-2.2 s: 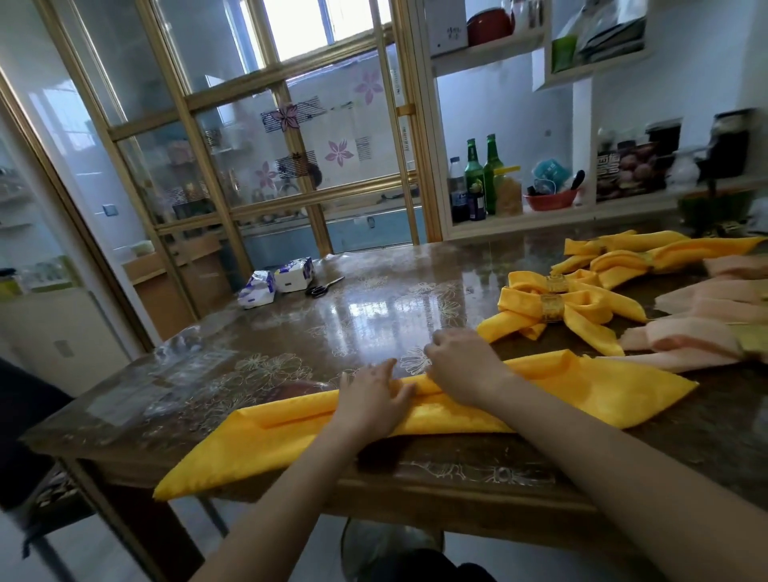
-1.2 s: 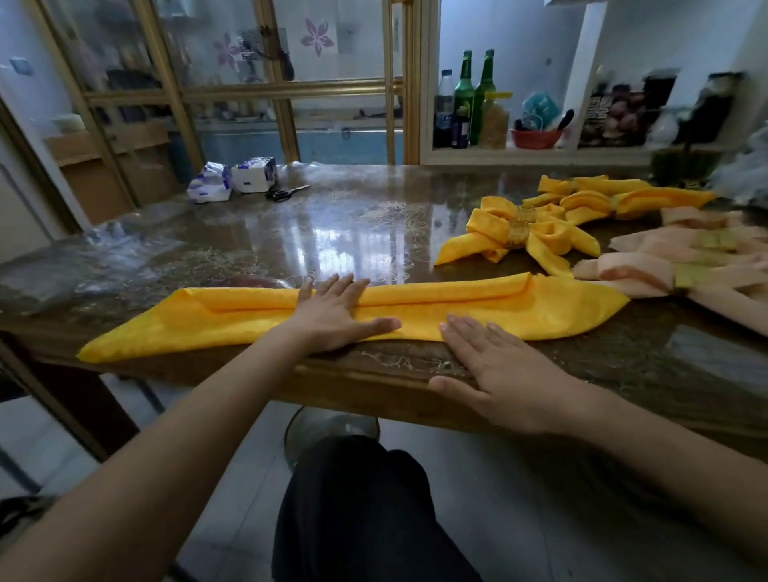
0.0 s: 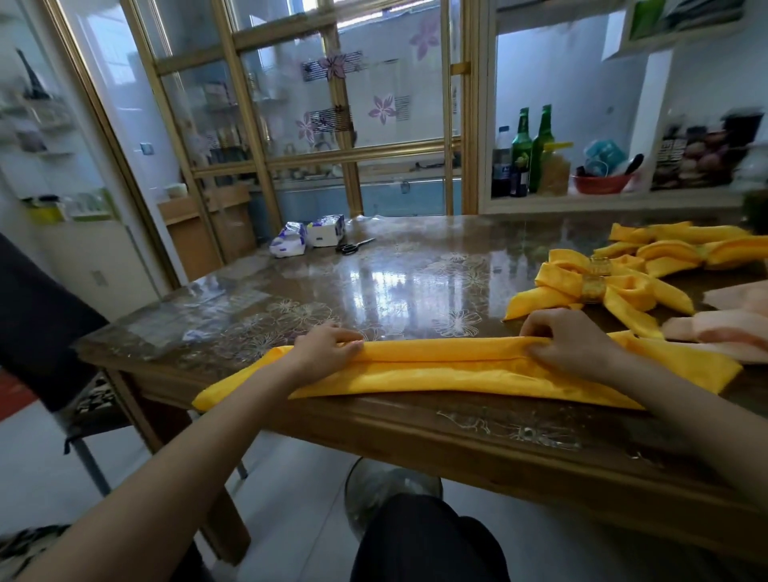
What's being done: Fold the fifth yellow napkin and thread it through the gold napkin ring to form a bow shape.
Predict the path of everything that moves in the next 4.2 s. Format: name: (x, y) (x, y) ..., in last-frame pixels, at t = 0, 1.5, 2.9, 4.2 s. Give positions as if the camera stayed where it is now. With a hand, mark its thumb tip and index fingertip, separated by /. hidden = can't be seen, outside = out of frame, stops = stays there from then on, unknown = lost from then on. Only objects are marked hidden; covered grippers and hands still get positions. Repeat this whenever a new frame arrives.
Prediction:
yellow cloth napkin: (450, 366) (466, 378) (512, 393) (458, 327)
left hand: (362, 342)/(365, 335) (328, 394)/(353, 374) (486, 380)/(496, 375) (451, 315)/(455, 312)
right hand: (522, 346)/(517, 338) (561, 380)/(520, 359) (603, 415)/(606, 410) (484, 335)/(468, 325)

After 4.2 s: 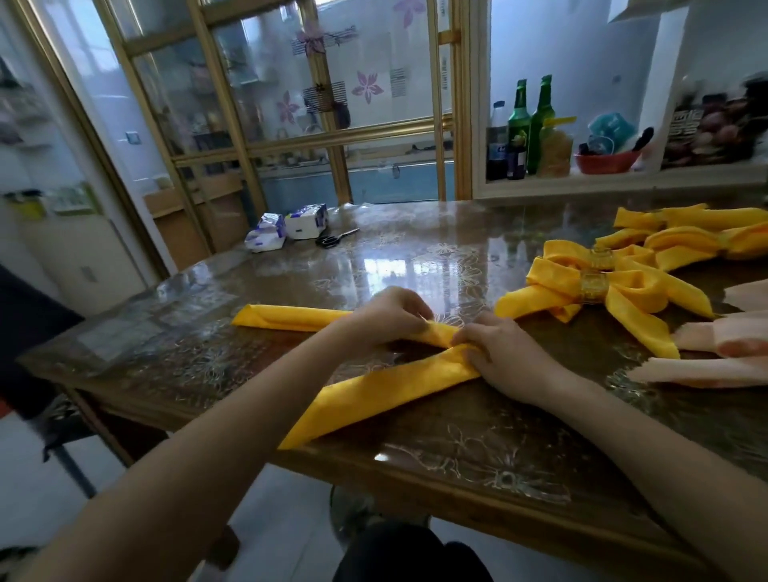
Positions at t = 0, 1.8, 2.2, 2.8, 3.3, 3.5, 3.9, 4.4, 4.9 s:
yellow cloth napkin: (434, 338) (438, 346) (460, 337) (690, 210) (713, 261) (710, 262) (708, 262) (641, 192) (401, 310)
gold napkin ring: hidden hidden hidden hidden outside outside outside outside (474, 300)
left hand: (426, 324)/(432, 319) (438, 370)/(433, 363) (472, 347)/(470, 354) (704, 192)/(677, 201) (740, 262)/(738, 266) (744, 267)/(741, 273) (732, 266)/(723, 272) (644, 187)/(626, 182) (412, 312)/(381, 310)
right hand: (463, 347)/(447, 335) (458, 360)/(456, 361) (473, 364)/(476, 364) outside outside outside outside outside (465, 323)/(467, 252)

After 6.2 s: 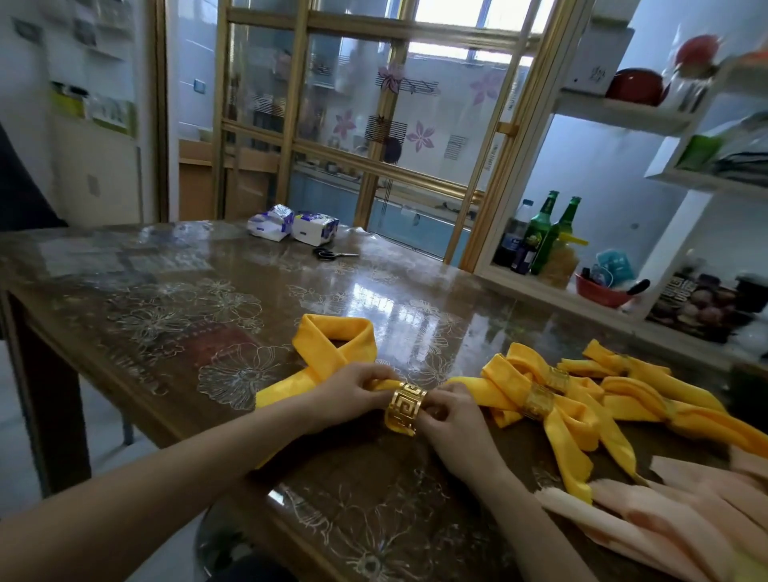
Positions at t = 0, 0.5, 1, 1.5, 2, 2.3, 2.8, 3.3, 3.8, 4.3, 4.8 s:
yellow cloth napkin: (334, 358) (330, 359) (335, 358) (335, 349) (347, 372) (345, 370) (337, 388) (329, 401) (347, 404) (391, 359) (385, 357)
gold napkin ring: (404, 408) (412, 395) (393, 372) (389, 374) (382, 379) (373, 381) (374, 375) (382, 370) (389, 378) (368, 345) (382, 343)
left hand: (402, 392)/(409, 387) (411, 409)/(422, 365) (389, 375)/(396, 335) (379, 376)/(398, 337) (368, 323)/(367, 299) (364, 345)/(362, 325) (357, 374)/(362, 377) (390, 395)/(405, 358) (392, 402)/(400, 360) (376, 370)/(386, 319) (362, 347)/(364, 366)
right hand: (407, 408)/(404, 407) (417, 391)/(417, 401) (433, 421)/(438, 424) (402, 375)/(390, 383) (388, 381)/(385, 380) (385, 383)/(377, 375) (383, 383)/(379, 397) (383, 373)/(380, 382) (411, 381)/(403, 387) (413, 333)/(398, 348) (429, 329)/(419, 341)

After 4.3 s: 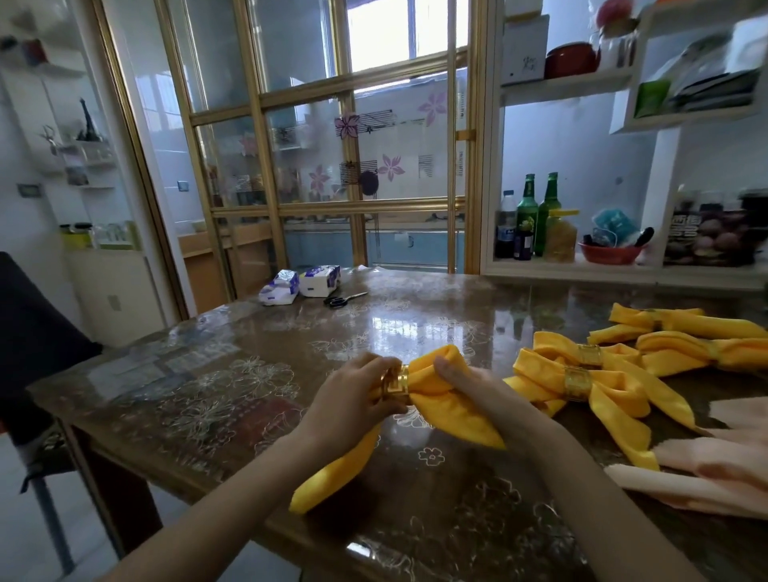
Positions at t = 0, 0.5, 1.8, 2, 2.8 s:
yellow cloth napkin: (420, 390) (414, 390) (398, 399) (393, 382) (381, 376)
gold napkin ring: (396, 383) (408, 377) (388, 381) (388, 363) (378, 359)
left hand: (411, 405)/(405, 354) (391, 387)/(399, 404) (382, 368)/(410, 390) (375, 357)/(402, 370) (390, 367)/(390, 358)
right hand: (431, 362)/(424, 377) (446, 351)/(441, 365) (400, 383)/(395, 380) (387, 394)/(384, 391) (406, 436)/(398, 456)

